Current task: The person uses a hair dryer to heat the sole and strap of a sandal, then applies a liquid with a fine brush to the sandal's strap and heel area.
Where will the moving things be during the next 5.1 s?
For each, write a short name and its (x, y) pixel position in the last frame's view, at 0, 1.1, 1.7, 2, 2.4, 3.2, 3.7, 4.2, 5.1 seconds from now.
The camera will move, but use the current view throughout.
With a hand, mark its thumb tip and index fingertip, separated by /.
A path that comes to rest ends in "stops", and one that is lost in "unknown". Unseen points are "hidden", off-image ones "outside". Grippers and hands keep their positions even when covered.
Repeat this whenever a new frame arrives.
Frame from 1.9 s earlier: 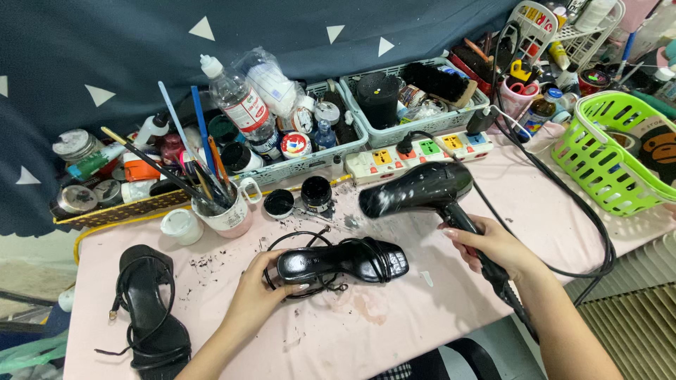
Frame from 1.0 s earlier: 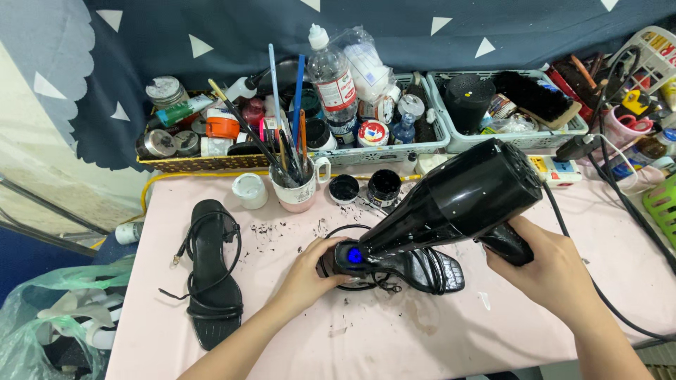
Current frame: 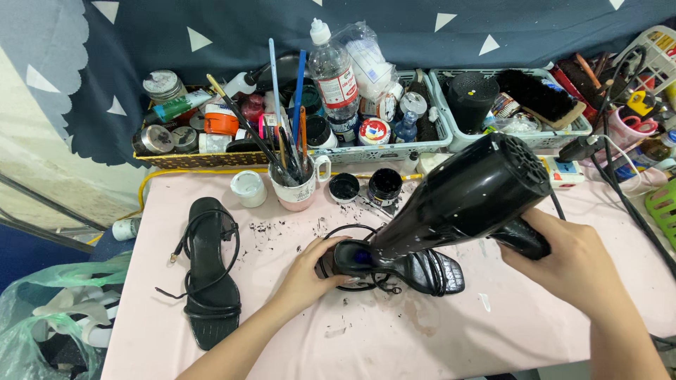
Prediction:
black hair dryer: (475, 195) (470, 198) (434, 197) (485, 210) (453, 192) (477, 205) (440, 196) (490, 205) (483, 207)
right hand: (502, 245)/(511, 209) (497, 243)/(505, 217) (473, 242)/(475, 215) (518, 257)/(525, 229) (486, 237)/(492, 209) (509, 251)/(513, 222) (470, 239)/(476, 208) (525, 251)/(532, 224) (517, 253)/(525, 225)

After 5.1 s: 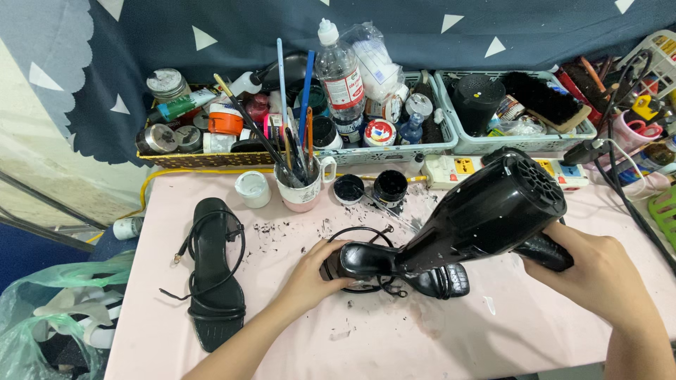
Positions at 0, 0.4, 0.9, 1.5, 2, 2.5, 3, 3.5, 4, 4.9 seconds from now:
black hair dryer: (490, 211) (478, 202) (437, 200) (500, 225) (483, 201) (491, 209) (512, 225) (512, 226) (518, 226) (435, 195)
right hand: (524, 258)/(532, 230) (504, 245)/(513, 214) (473, 243)/(479, 219) (535, 266)/(545, 242) (508, 246)/(520, 220) (520, 253)/(530, 226) (546, 271)/(554, 239) (547, 272)/(553, 244) (553, 273)/(562, 250) (477, 240)/(480, 211)

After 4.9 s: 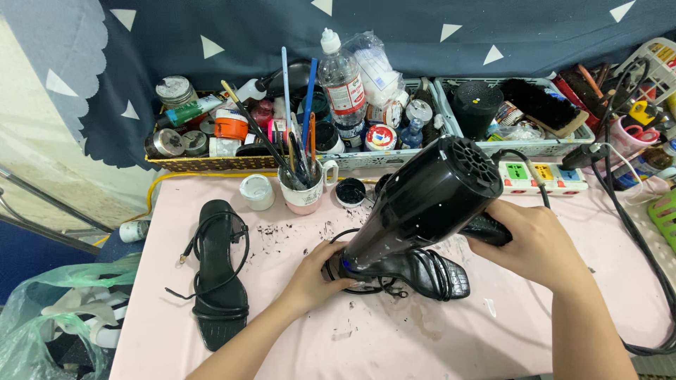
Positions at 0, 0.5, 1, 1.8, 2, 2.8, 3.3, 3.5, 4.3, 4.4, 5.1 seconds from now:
black hair dryer: (433, 197) (489, 213) (466, 213) (465, 218) (490, 219) (473, 257) (499, 266) (529, 269) (526, 271) (535, 270) (487, 243)
black strappy heeled sandal: (401, 269) (392, 270) (400, 277) (401, 278) (400, 278) (372, 282) (372, 277) (385, 273) (391, 275) (395, 274) (401, 281)
right hand: (474, 241)/(477, 212) (522, 254)/(531, 228) (502, 253)/(510, 235) (498, 256)/(507, 233) (521, 261)/(535, 243) (507, 286)/(515, 271) (530, 294)/(541, 280) (544, 297)/(564, 272) (534, 299)/(553, 277) (544, 303)/(562, 282) (500, 273)/(515, 256)

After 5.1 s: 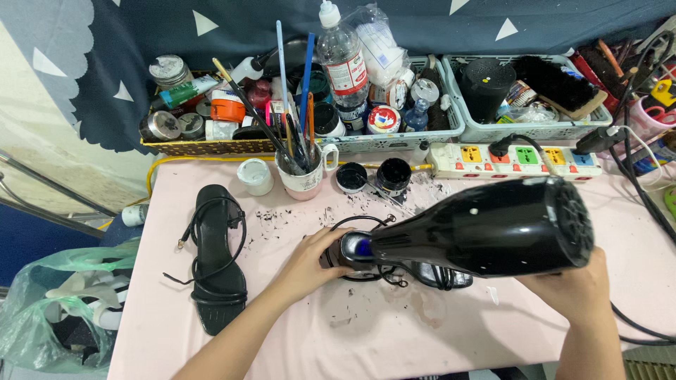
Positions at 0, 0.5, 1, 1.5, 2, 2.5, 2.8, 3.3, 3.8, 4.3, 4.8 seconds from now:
black hair dryer: (494, 229) (500, 224) (561, 236) (522, 222) (467, 219) (511, 215) (464, 204) (548, 220) (500, 215) (504, 209) (490, 206)
right hand: (507, 261)/(524, 244) (518, 262)/(536, 250) (574, 283)/(588, 263) (535, 262)/(555, 248) (496, 254)/(507, 231) (534, 258)/(550, 245) (495, 241)/(507, 219) (574, 263)/(592, 243) (537, 254)/(552, 231) (534, 249)/(550, 230) (517, 249)/(530, 233)

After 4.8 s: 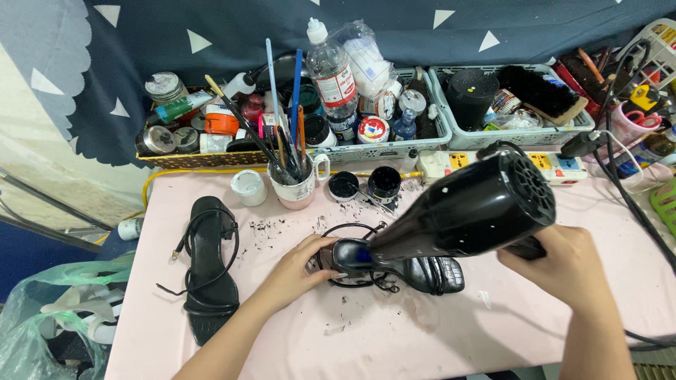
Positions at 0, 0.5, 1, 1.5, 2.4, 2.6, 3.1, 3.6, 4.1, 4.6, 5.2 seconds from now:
black hair dryer: (475, 209) (520, 210) (506, 209) (504, 200) stops
black strappy heeled sandal: (397, 267) (398, 261) (394, 262) (394, 264) (401, 265) (396, 259) (395, 262) (393, 258) (392, 257) (393, 258) (387, 257)
fine brush with clear handle: (383, 209) (383, 209) (383, 209) (383, 209) (383, 209) (383, 209) (383, 209) (383, 209) (383, 209) (386, 175) (352, 181)
left hand: (336, 277)/(337, 240) (340, 279)/(339, 237) (340, 281)/(341, 240) (338, 283)/(340, 242) (396, 249)/(418, 227) (385, 212)/(397, 199) (403, 221)/(408, 207) (372, 197)/(378, 191) (300, 149)/(308, 160) (272, 145)/(280, 148) (274, 140)/(283, 144)
right hand: (503, 250)/(515, 234) (518, 262)/(527, 260) (509, 249)/(512, 257) (494, 242)/(510, 221) (397, 232)/(402, 217) (432, 199)/(423, 207) (437, 194)/(425, 202) (403, 224)/(406, 214) (412, 213)/(413, 204) (420, 183)/(418, 182) (385, 192)/(383, 190)

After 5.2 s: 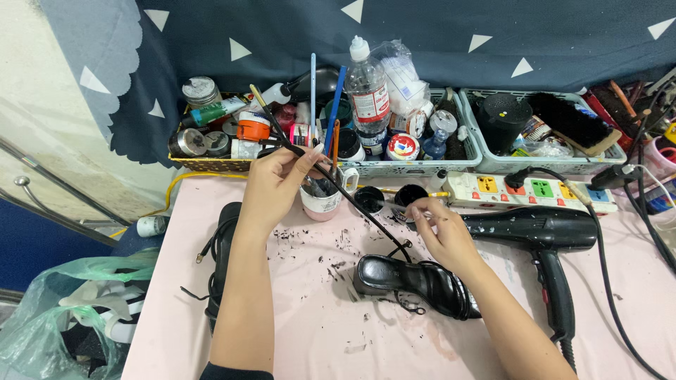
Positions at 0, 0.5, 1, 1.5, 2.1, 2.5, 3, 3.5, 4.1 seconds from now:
black strappy heeled sandal: (420, 282) (419, 281) (410, 284) (399, 290) (402, 288) (404, 288) (402, 285) (374, 283) (372, 280)
fine brush with clear handle: (414, 211) (483, 210) (463, 202) (457, 222) (493, 208) (491, 212) (327, 230) (296, 236) (304, 232)
left hand: (315, 155)/(321, 159) (301, 148)/(321, 156) (284, 153)/(296, 154) (289, 172)/(314, 154) (308, 183)/(318, 158) (341, 177)/(331, 169) (261, 151)/(260, 164) (261, 153)/(256, 169) (264, 152)/(254, 168)
right hand: (415, 213)/(412, 210) (489, 209)/(476, 206) (545, 220)/(526, 218) (550, 244)/(539, 240) (569, 239)/(551, 234) (574, 247)/(550, 241) (449, 249)/(436, 241) (381, 245)/(375, 236) (377, 248)/(370, 237)

